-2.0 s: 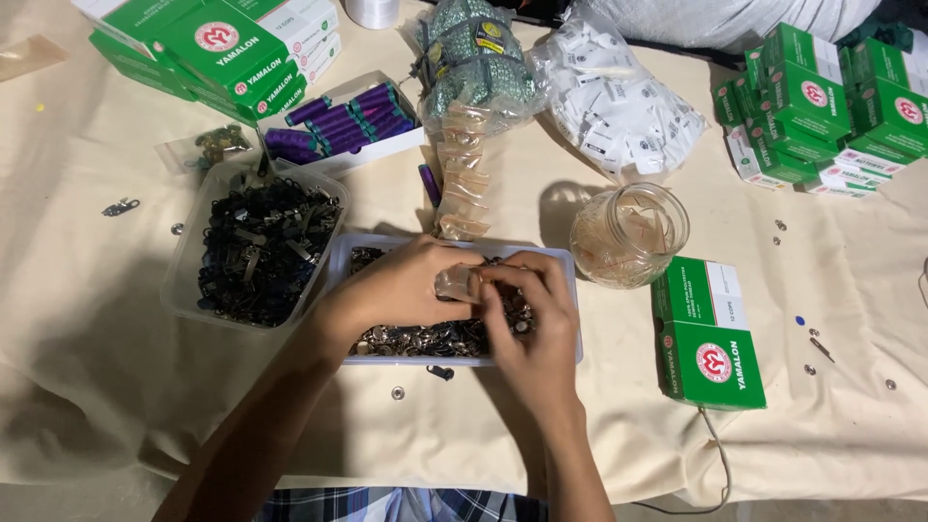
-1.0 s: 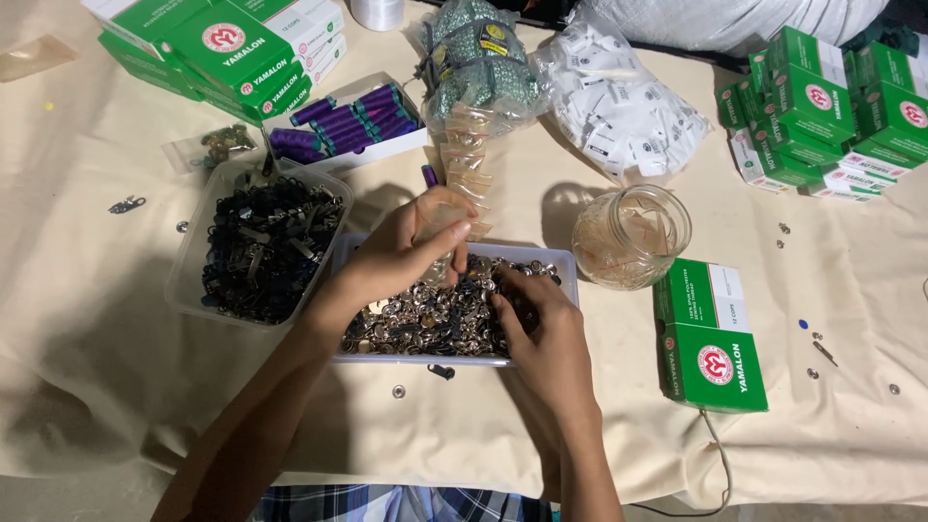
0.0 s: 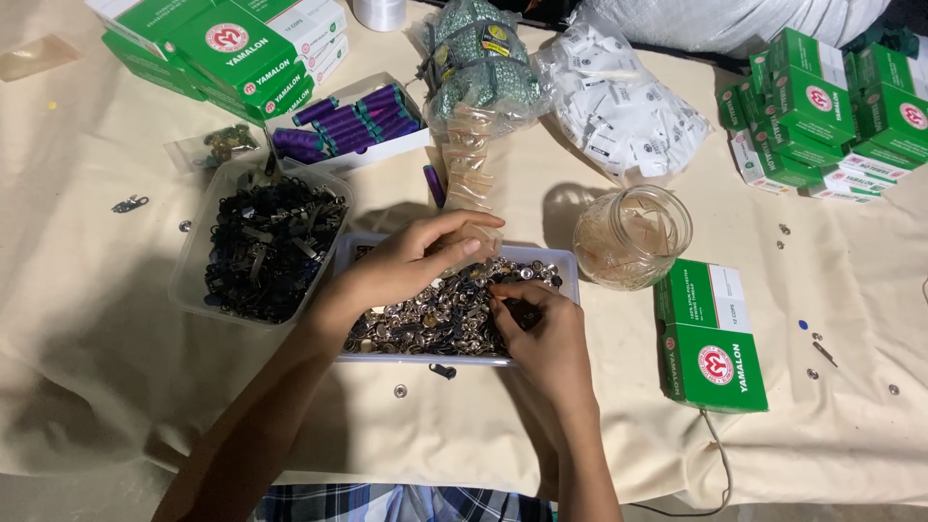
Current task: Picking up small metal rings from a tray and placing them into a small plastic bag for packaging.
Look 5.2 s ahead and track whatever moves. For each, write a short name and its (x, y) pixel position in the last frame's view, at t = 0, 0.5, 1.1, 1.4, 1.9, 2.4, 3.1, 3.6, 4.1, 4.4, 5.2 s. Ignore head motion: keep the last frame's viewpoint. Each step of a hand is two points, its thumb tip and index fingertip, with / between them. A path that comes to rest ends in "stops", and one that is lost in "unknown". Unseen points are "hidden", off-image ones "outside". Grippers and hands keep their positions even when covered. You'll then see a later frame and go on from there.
small clear plastic bag: (464, 246) (470, 267) (463, 285) (454, 265) (433, 227) (429, 223) (396, 212) (430, 227) (436, 230) (437, 230) (455, 268)
left hand: (480, 238)/(504, 220) (493, 288)/(500, 237) (493, 314)/(498, 271) (490, 248)/(498, 237) (421, 196)/(444, 191) (438, 198)/(452, 174) (394, 177)/(423, 168) (435, 202)/(464, 196) (441, 206)/(469, 196) (441, 207)/(466, 198) (493, 291)/(497, 258)
right hand: (497, 307)/(489, 290) (500, 301)/(497, 294) (497, 293)/(513, 282) (527, 283)/(525, 274) (487, 296)/(486, 285) (471, 295)/(471, 287) (370, 326)/(365, 311) (480, 318)/(477, 301) (424, 318)/(422, 300) (426, 310)/(415, 303) (495, 272)/(492, 261)

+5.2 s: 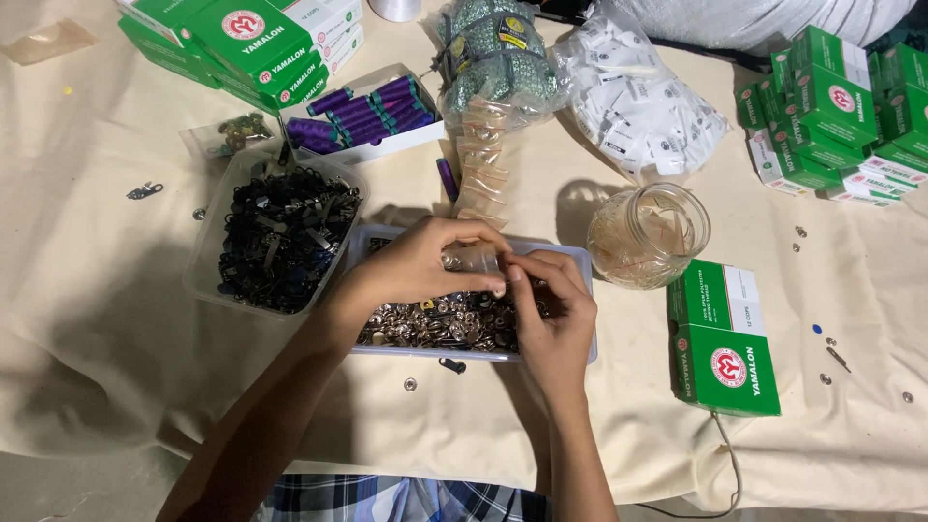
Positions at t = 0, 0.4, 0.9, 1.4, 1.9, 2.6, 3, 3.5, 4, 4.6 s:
small clear plastic bag: (471, 261) (450, 215) (450, 211) (468, 250) (467, 252) (467, 250) (459, 226) (444, 210) (460, 219) (462, 217)
left hand: (509, 285)/(513, 252) (475, 201)/(490, 185) (477, 197)/(493, 184) (505, 267)/(513, 237) (501, 275)/(511, 244) (499, 275)/(509, 242) (485, 223)/(499, 215) (461, 199)/(472, 180) (477, 218)/(490, 199) (471, 211)/(489, 201)
right hand: (512, 266)/(509, 255) (442, 296)/(434, 287) (433, 299)/(425, 293) (516, 273)/(519, 260) (501, 279)/(503, 269) (508, 273)/(505, 267) (493, 287)/(489, 276) (419, 314)/(414, 296) (518, 317)/(529, 291) (493, 314)/(500, 293)

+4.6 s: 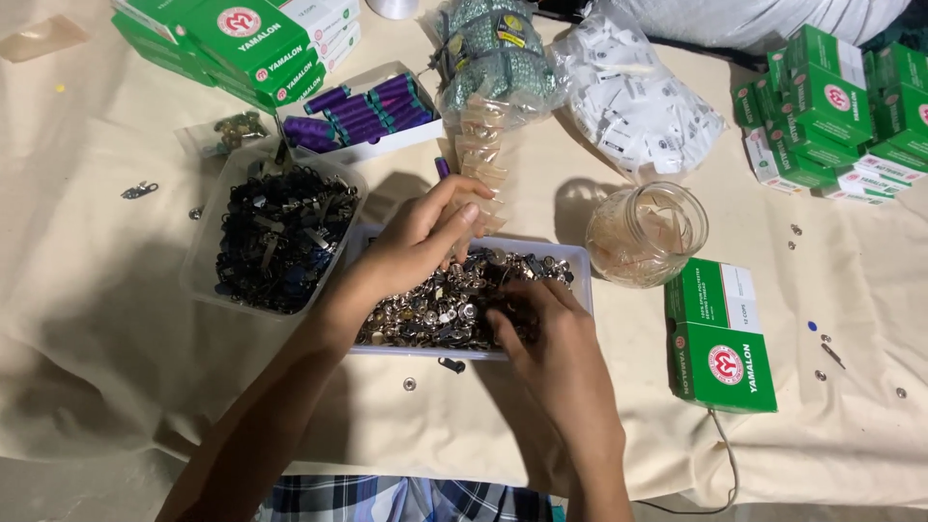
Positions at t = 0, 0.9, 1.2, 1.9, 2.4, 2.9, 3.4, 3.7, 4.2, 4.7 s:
small clear plastic bag: (461, 218) (464, 231) (466, 240) (468, 255) (467, 257) (466, 238) (468, 254) (473, 252) (474, 268) (471, 231)
small metal ring: hidden (472, 295) (479, 290) (501, 279) (498, 278) hidden hidden hidden hidden hidden
left hand: (471, 212)/(488, 201) (490, 236)/(499, 218) (494, 263)/(499, 233) (498, 278)/(509, 254) (497, 274)/(505, 260) (493, 251)/(503, 228) (490, 269)/(505, 246) (497, 261)/(516, 237) (507, 291)/(520, 254) (487, 231)/(506, 222)
right hand: (493, 314)/(500, 293) (484, 307)/(482, 290) (480, 301)/(487, 287) (504, 280)/(507, 279) (502, 284)/(503, 284) (516, 283)/(509, 283) (511, 300)/(514, 287) (527, 290)/(535, 282) (519, 275)/(511, 259) (473, 322)/(471, 303)

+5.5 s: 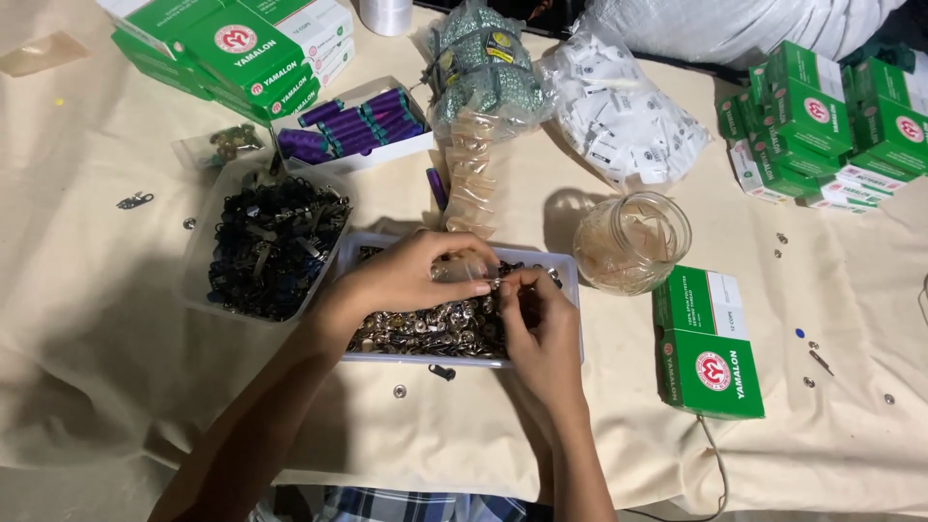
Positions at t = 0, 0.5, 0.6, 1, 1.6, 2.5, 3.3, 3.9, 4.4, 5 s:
small clear plastic bag: (460, 270) (464, 272) (457, 252) (464, 248) (463, 268) (461, 283) (459, 278) (461, 284) (457, 271) (465, 277)
left hand: (490, 289)/(500, 261) (487, 280)/(503, 263) (479, 249)/(495, 242) (468, 258)/(485, 249) (481, 276)/(498, 258) (478, 307)/(501, 284) (480, 303)/(497, 284) (491, 306)/(506, 283) (489, 293)/(497, 276) (497, 312)/(508, 260)
right hand: (509, 287)/(503, 286) (511, 279)/(501, 272) (523, 275)/(515, 267) (501, 304)/(500, 288) (493, 310)/(496, 288) (490, 318)/(493, 305) (495, 310)/(495, 297) (498, 299)/(496, 286) (502, 316)/(502, 303) (519, 304)/(519, 297)

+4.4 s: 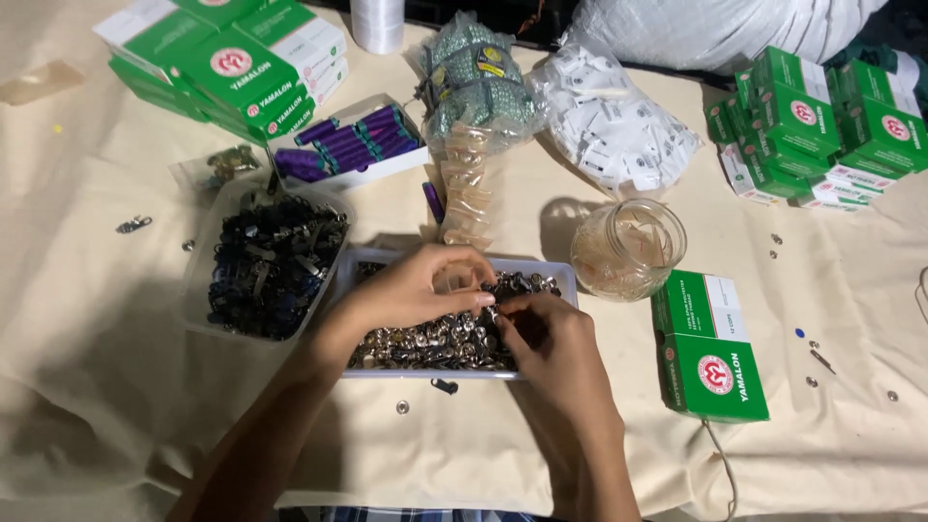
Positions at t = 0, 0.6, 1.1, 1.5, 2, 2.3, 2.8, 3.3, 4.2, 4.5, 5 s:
small clear plastic bag: (457, 278) (464, 284) (463, 269) (454, 256) (451, 252) (451, 247) (459, 254) (454, 258) (459, 264) (463, 273) (454, 267)
left hand: (489, 299)/(496, 282) (498, 318)/(507, 266) (498, 299)/(499, 249) (484, 252)/(482, 240) (481, 258)/(481, 234) (468, 254)/(473, 250) (477, 259)/(483, 246) (471, 291)/(462, 239) (464, 291)/(464, 246) (466, 300)/(472, 253) (457, 270)/(459, 248)
right hand: (502, 322)/(502, 309) (519, 309)/(519, 303) (539, 296)/(532, 284) (500, 327)/(508, 304) (492, 313)/(491, 292) (470, 334)/(485, 290) (466, 327)/(478, 305) (517, 315)/(502, 292) (516, 308)/(519, 277) (515, 307)/(510, 278) (462, 338)/(506, 280)

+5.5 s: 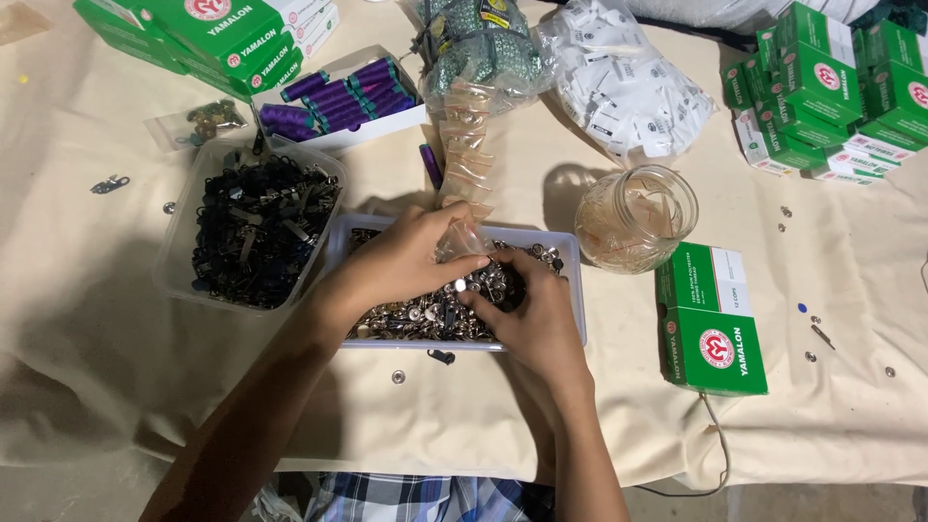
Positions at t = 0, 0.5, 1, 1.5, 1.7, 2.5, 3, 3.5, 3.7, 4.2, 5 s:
left hand: (479, 259)/(476, 237) (476, 243)/(467, 221) (480, 247)/(482, 218) (477, 251)/(487, 230) (476, 253)/(486, 228) (468, 256)/(489, 224) (482, 276)/(490, 257) (482, 273)/(488, 259) (484, 285)/(492, 265) (481, 275)/(486, 260) (484, 249)/(478, 227)
right hand: (461, 303)/(484, 259) (483, 309)/(484, 254) (496, 288)/(489, 244) (494, 280)/(492, 248) (495, 280)/(493, 249) (487, 289)/(485, 258) (496, 281)/(498, 259) (490, 285)/(492, 265) (492, 282)/(501, 259) (494, 280)/(492, 269) (491, 290)/(493, 270)

